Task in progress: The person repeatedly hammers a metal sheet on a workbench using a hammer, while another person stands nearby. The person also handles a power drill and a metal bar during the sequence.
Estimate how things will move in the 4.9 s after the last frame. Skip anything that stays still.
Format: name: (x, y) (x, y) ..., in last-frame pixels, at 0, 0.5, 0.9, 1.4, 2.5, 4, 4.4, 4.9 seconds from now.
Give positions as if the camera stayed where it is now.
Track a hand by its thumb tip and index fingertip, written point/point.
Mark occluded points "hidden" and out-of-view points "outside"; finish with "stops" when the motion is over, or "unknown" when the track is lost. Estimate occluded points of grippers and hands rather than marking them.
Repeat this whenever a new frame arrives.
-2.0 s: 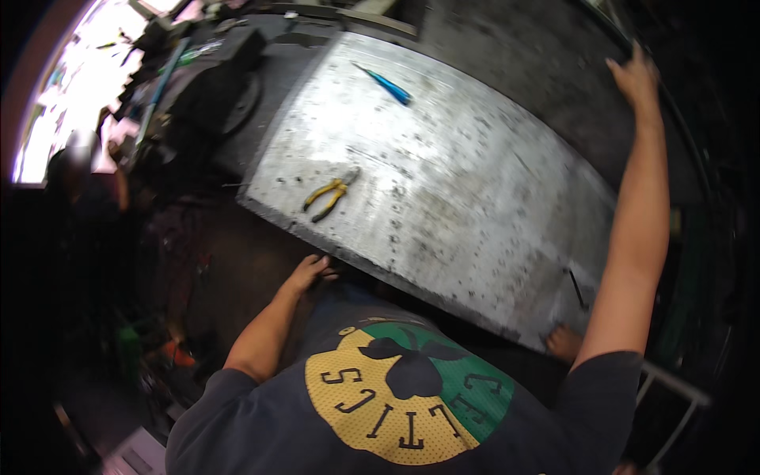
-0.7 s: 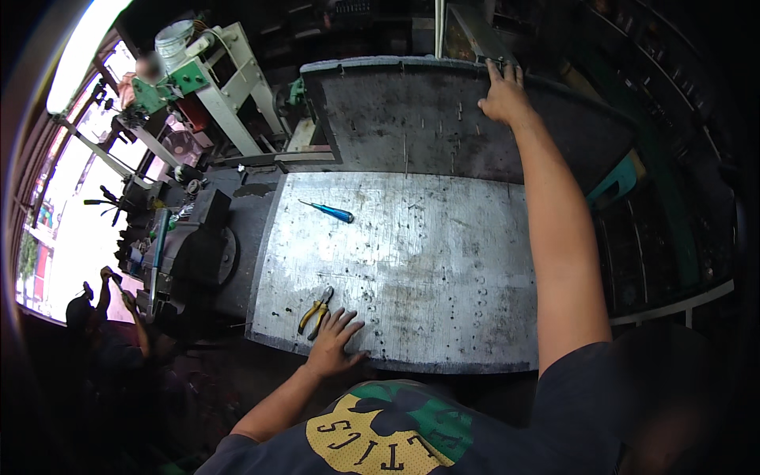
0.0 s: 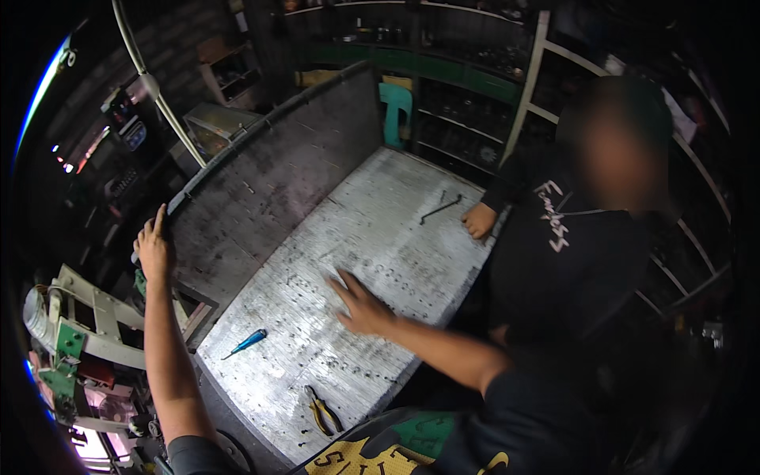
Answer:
left hand: (162, 237)/(162, 205) (176, 235)/(165, 192) (179, 235)/(170, 187) (176, 215)/(177, 183) (179, 209)/(179, 184) stops
right hand: (332, 308)/(326, 269) (492, 426)/(503, 419) outside/(489, 470) (441, 473)/(469, 462) (443, 466)/(450, 464) (401, 434)/(405, 429) (388, 435)/(393, 429) (387, 427)/(395, 420)

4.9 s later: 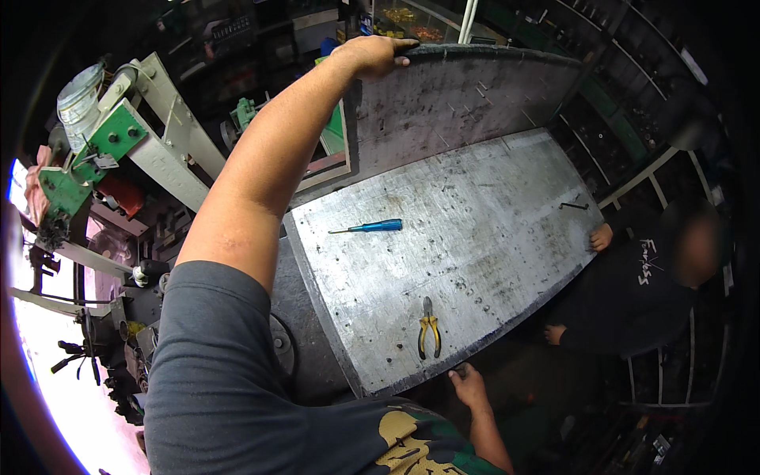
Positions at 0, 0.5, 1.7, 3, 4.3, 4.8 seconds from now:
left hand: (408, 62)/(417, 42) (400, 59)/(406, 39) (362, 30)/(369, 16) (364, 56)/(386, 30) (340, 37)/(342, 23) unknown
right hand: (451, 373)/(457, 369) (442, 403)/(450, 401) (494, 437)/(492, 432) (560, 392)/(557, 398) (442, 371)/(441, 375) outside

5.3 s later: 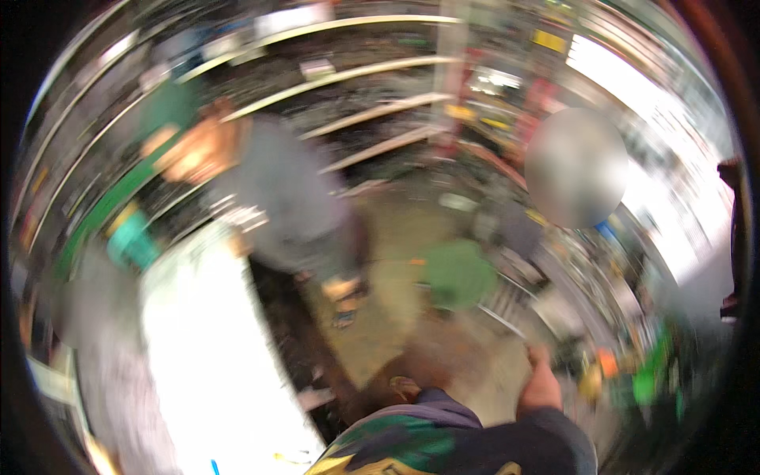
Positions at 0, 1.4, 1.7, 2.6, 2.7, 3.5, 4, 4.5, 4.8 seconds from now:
right hand: (522, 344)/(525, 350) (192, 333)/(195, 335) (173, 301)/(174, 300) (197, 260)/(198, 258) (201, 256)/(201, 250) (257, 461)/(250, 474) outside outside outside

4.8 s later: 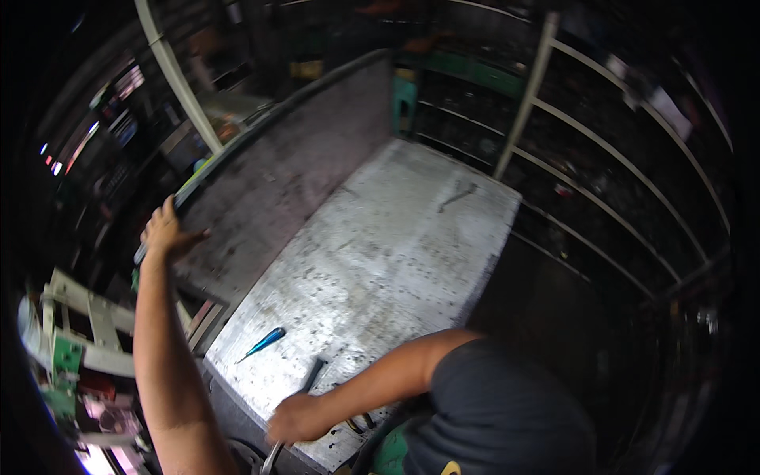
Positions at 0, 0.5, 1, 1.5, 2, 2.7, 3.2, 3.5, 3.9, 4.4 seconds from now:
claw hammer with blue handle: (289, 422) (519, 266) (512, 261) (537, 235) (428, 60) (361, 59) (361, 61) (365, 64) (394, 73) (396, 67)
left hand: (203, 236)/(168, 194) (176, 242)/(147, 204) (172, 251)/(139, 216) (158, 242)/(132, 237) (151, 248)/(134, 251) (388, 256)/(363, 254) (506, 277)/(499, 292) (509, 288)/(506, 296) (523, 255)/(525, 258) (517, 248)/(522, 256)
right hand: (294, 442)/(294, 435) (524, 249)/(519, 252) (510, 243)/(508, 248) (532, 225)/(533, 229) (417, 65)/(415, 59) (362, 67)/(355, 60) (365, 67)/(356, 63) (374, 67)/(364, 67) (397, 64)/(384, 57) (399, 74)/(386, 62)

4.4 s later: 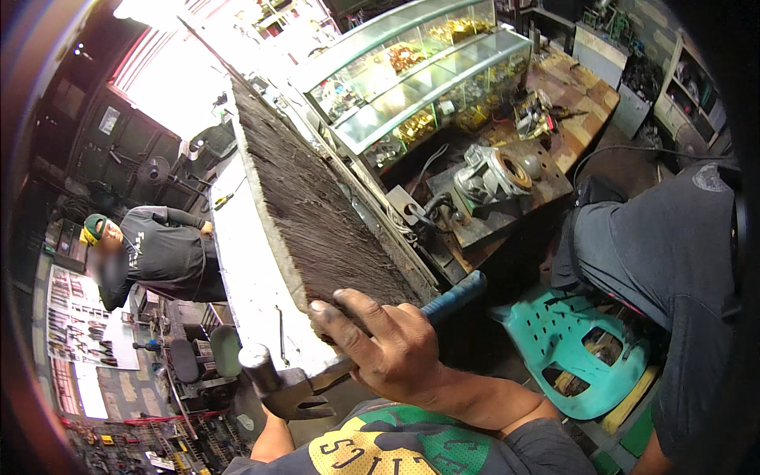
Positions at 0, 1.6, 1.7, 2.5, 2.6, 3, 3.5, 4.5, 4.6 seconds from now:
claw hammer with blue handle: (368, 350) (364, 354) (364, 354) (386, 338) (385, 339) (384, 338) (394, 329) (401, 308) (399, 313)
right hand: (342, 342)/(317, 305) (336, 347)/(324, 303) (335, 349)/(324, 303) (357, 321)/(348, 283) (357, 320)/(348, 284) (356, 321)/(355, 277) (368, 305)/(360, 264) (369, 300)/(371, 250) (370, 309)/(377, 251)

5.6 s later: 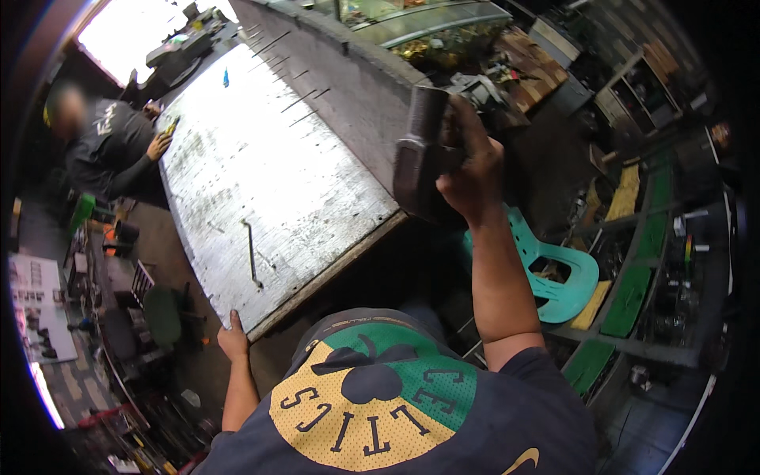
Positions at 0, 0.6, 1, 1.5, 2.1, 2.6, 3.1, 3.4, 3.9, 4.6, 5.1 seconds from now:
claw hammer with blue handle: (457, 160) (454, 149) (450, 150) (447, 152) (461, 150) (454, 157) (446, 156) (453, 153) (450, 147) (468, 140) (466, 148)
left hand: (235, 309)/(233, 327) (210, 198)/(232, 202) (354, 263)/(344, 221) (419, 222)/(378, 182) (421, 207)/(387, 172) (271, 289)/(237, 279) (224, 309)/(224, 322) (207, 278)/(179, 277) (370, 262)/(355, 225) (240, 309)/(209, 316) (247, 314)/(230, 317)
right hand: (425, 143)/(447, 97) (433, 144)/(449, 96) (430, 136)/(442, 93) (420, 140)/(438, 88) (424, 136)/(440, 85) (414, 144)/(432, 93) (419, 140)/(436, 97) (436, 140)/(447, 88) (439, 137)/(447, 84) (453, 134)/(462, 92) (443, 139)/(459, 96)

